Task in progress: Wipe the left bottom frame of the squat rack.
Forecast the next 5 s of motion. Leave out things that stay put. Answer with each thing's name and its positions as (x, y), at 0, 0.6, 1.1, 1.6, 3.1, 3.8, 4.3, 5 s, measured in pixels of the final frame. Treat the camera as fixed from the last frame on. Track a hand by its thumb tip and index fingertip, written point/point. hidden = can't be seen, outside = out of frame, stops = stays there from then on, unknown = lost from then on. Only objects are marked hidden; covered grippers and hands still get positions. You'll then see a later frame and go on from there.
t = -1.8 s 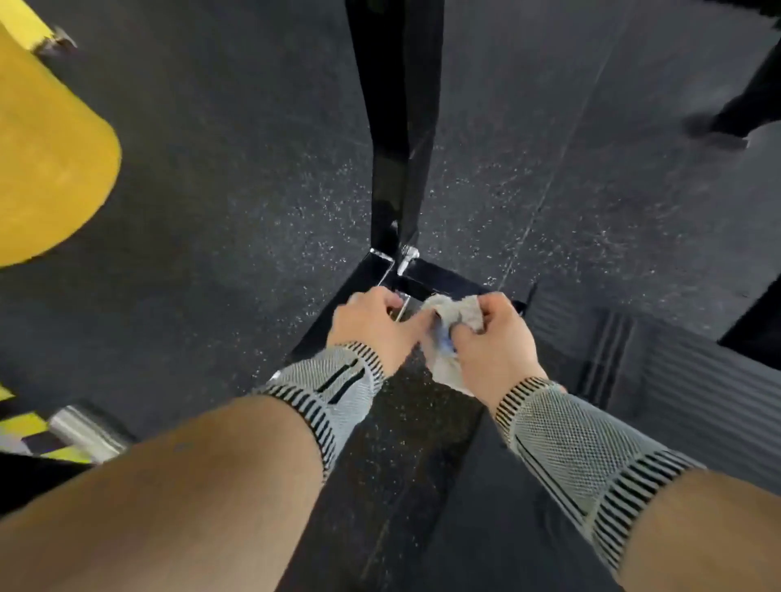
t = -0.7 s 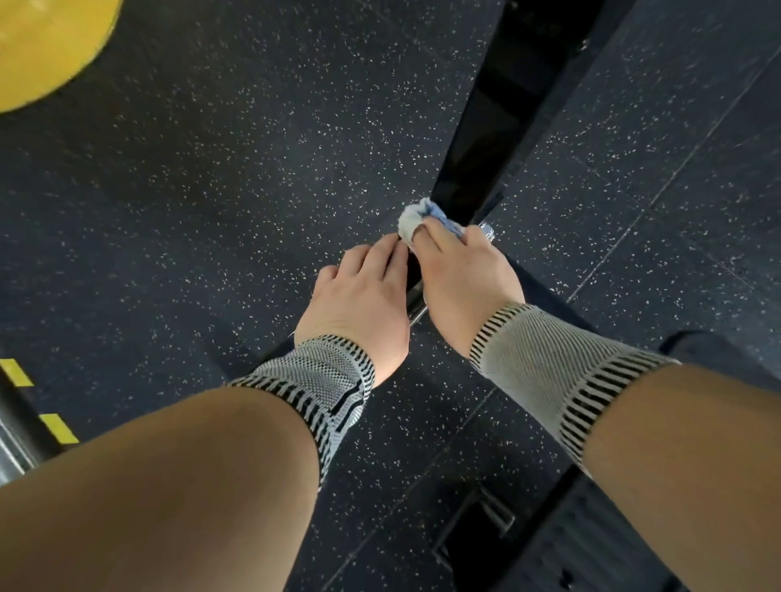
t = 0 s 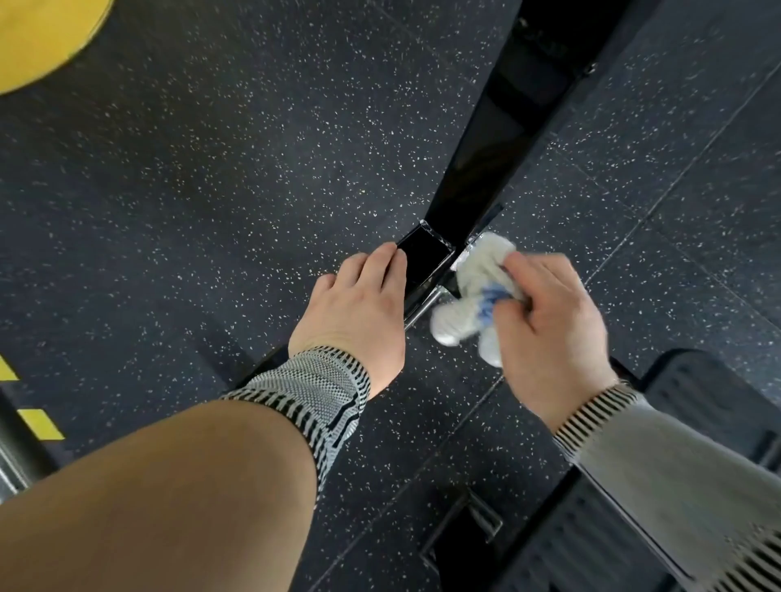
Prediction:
blue and white cleaning cloth: (480, 297) (442, 243) (446, 274) (396, 216) (477, 330) (481, 262) (449, 345) (443, 288)
left hand: (400, 303)/(402, 228) (404, 309)/(402, 228) (405, 308)/(401, 227) (407, 303)/(401, 231) (404, 307)/(400, 236) (403, 314)/(425, 240) stops
right hand: (502, 285)/(484, 262) (449, 291)/(428, 222) (465, 289)/(444, 243) (408, 251)/(411, 248) (522, 318)/(511, 304) (454, 318)/(475, 250) (479, 319)/(490, 321) (456, 321)/(476, 250)

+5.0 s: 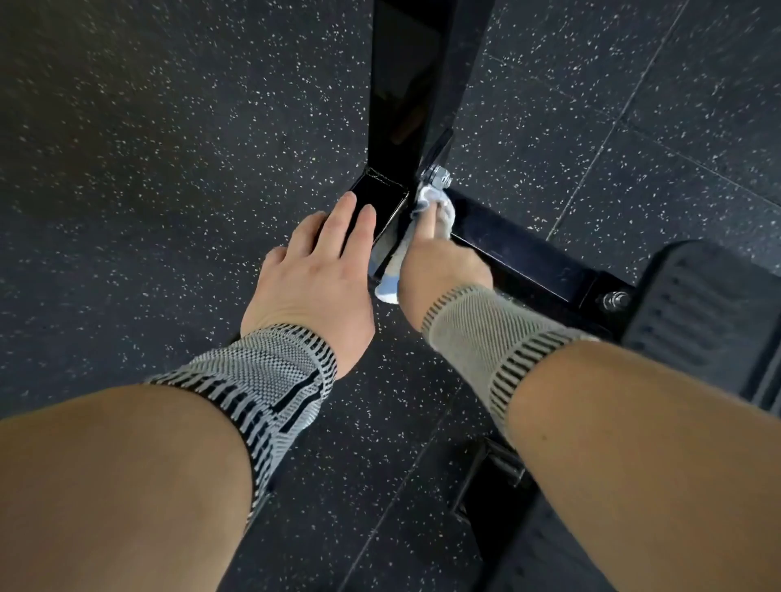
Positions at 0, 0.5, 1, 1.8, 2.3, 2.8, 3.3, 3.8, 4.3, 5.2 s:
blue and white cleaning cloth: (409, 239) (404, 250) (399, 280) (404, 287) (403, 242) (407, 283) (448, 194) (436, 251) (428, 205) (429, 330)
left hand: (361, 273)/(363, 187) (362, 273)/(363, 187) (363, 274)/(364, 188) (363, 278)/(367, 188) (363, 281)/(366, 192) (362, 282)/(365, 190) (363, 281)/(366, 189) (358, 277)/(367, 185) (362, 280)/(366, 190) (348, 287)/(361, 194)
right hand: (430, 273)/(435, 190) (435, 245)/(444, 183) (423, 227)/(417, 237) (415, 277)/(418, 272) (413, 235)/(411, 215) (435, 232)/(439, 238) (432, 223)/(435, 188) (454, 188)/(433, 182) (426, 238)/(426, 210) (468, 303)/(458, 293)

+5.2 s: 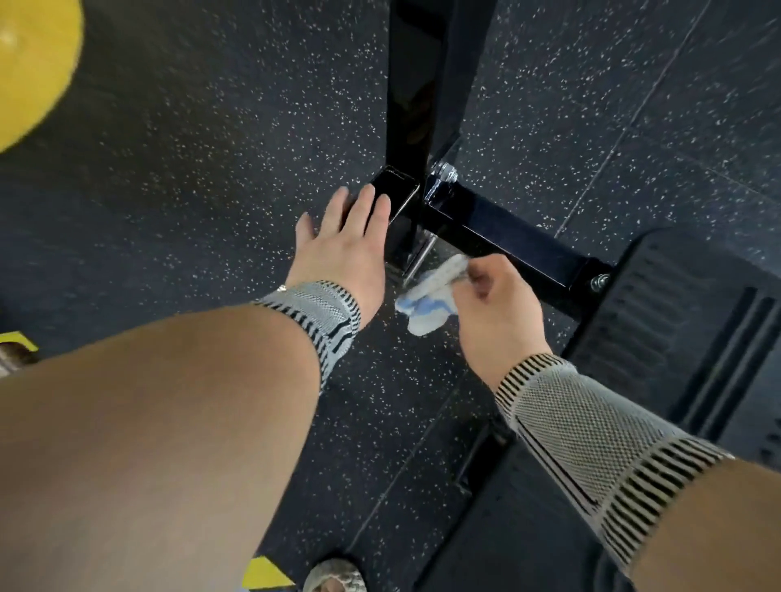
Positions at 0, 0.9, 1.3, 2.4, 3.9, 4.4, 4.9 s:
blue and white cleaning cloth: (431, 295) (96, 459) (176, 496) (207, 455) (154, 510) (163, 494) (183, 533)
left hand: (366, 260)/(380, 183) outside/(184, 534) outside/(175, 539) (257, 580)/(197, 514) outside/(181, 532) outside/(169, 540) outside/(164, 543)
right hand: (463, 273)/(456, 265) (124, 468)/(101, 481) (109, 477)/(117, 464) (149, 415)/(158, 412) (145, 510)/(137, 505) (103, 466)/(89, 458) (135, 513)/(107, 481)

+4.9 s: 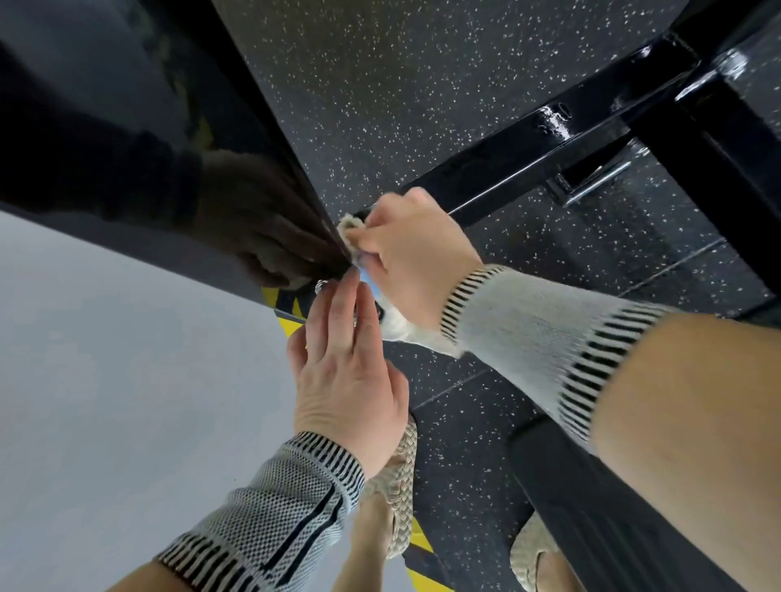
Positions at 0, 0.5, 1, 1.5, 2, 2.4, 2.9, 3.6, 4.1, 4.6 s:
blue and white cleaning cloth: (376, 290) (406, 257) (432, 301) hidden hidden hidden hidden hidden hidden hidden
left hand: (387, 365)/(357, 293) (383, 367)/(359, 296) (392, 383)/(394, 291) unknown
right hand: (354, 256)/(336, 225) (409, 250)/(394, 238) (443, 300)/(433, 282) unknown

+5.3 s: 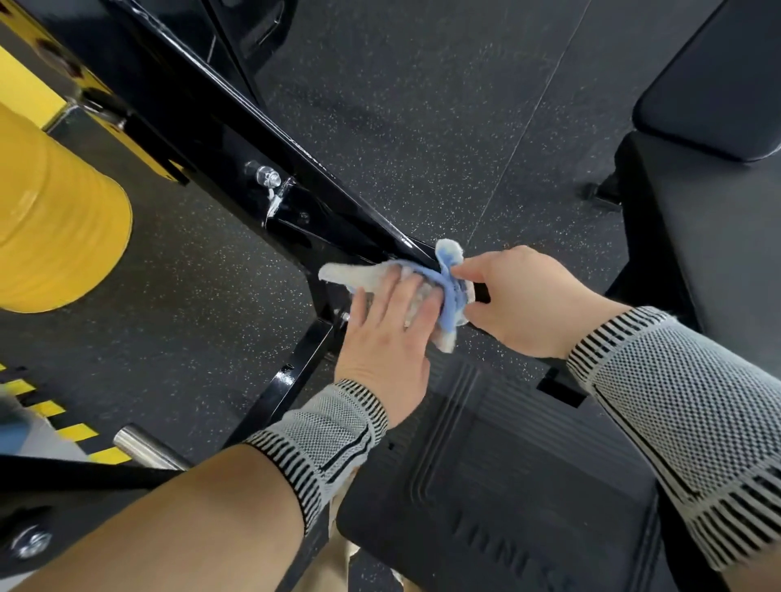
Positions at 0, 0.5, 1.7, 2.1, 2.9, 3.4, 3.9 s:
blue and white cleaning cloth: (421, 281) (419, 295) (442, 311) (424, 288) (426, 285) (303, 299) (277, 205)
left hand: (416, 348)/(428, 286) (376, 318)/(363, 249) (390, 301)/(386, 296) (408, 280)/(400, 284) (412, 324)/(411, 294) (254, 256)/(247, 261) (277, 272)/(271, 217)
right hand: (474, 286)/(458, 284) (453, 339)/(462, 260) (501, 288)/(502, 295) (511, 268)/(509, 284) (470, 282)/(476, 282) (339, 284)/(340, 275) (284, 216)/(294, 169)

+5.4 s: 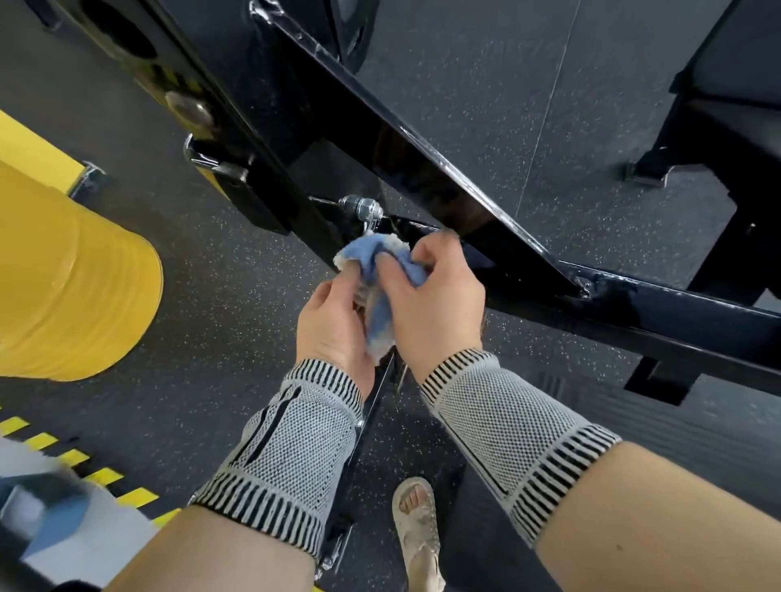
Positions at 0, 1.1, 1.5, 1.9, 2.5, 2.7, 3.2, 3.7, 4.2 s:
blue and white cleaning cloth: (376, 278) (375, 223) (380, 269) (367, 241) (376, 229) (374, 244) (373, 273) (373, 240) (377, 282)
left hand: (359, 268)/(372, 271) (371, 257)/(375, 262) (354, 266)/(373, 277) (384, 249)/(393, 261) (387, 257)/(394, 260) (383, 276)/(390, 273) (383, 293)/(390, 291) (370, 266)/(388, 264) (357, 294)/(367, 294)
right hand: (379, 253)/(407, 262) (372, 236)/(368, 242) (382, 257)/(401, 260) (379, 266)/(371, 240) (371, 238)/(368, 233) (378, 261)/(361, 263) (391, 295)/(379, 281) (371, 249)/(385, 189) (399, 285)/(388, 244)

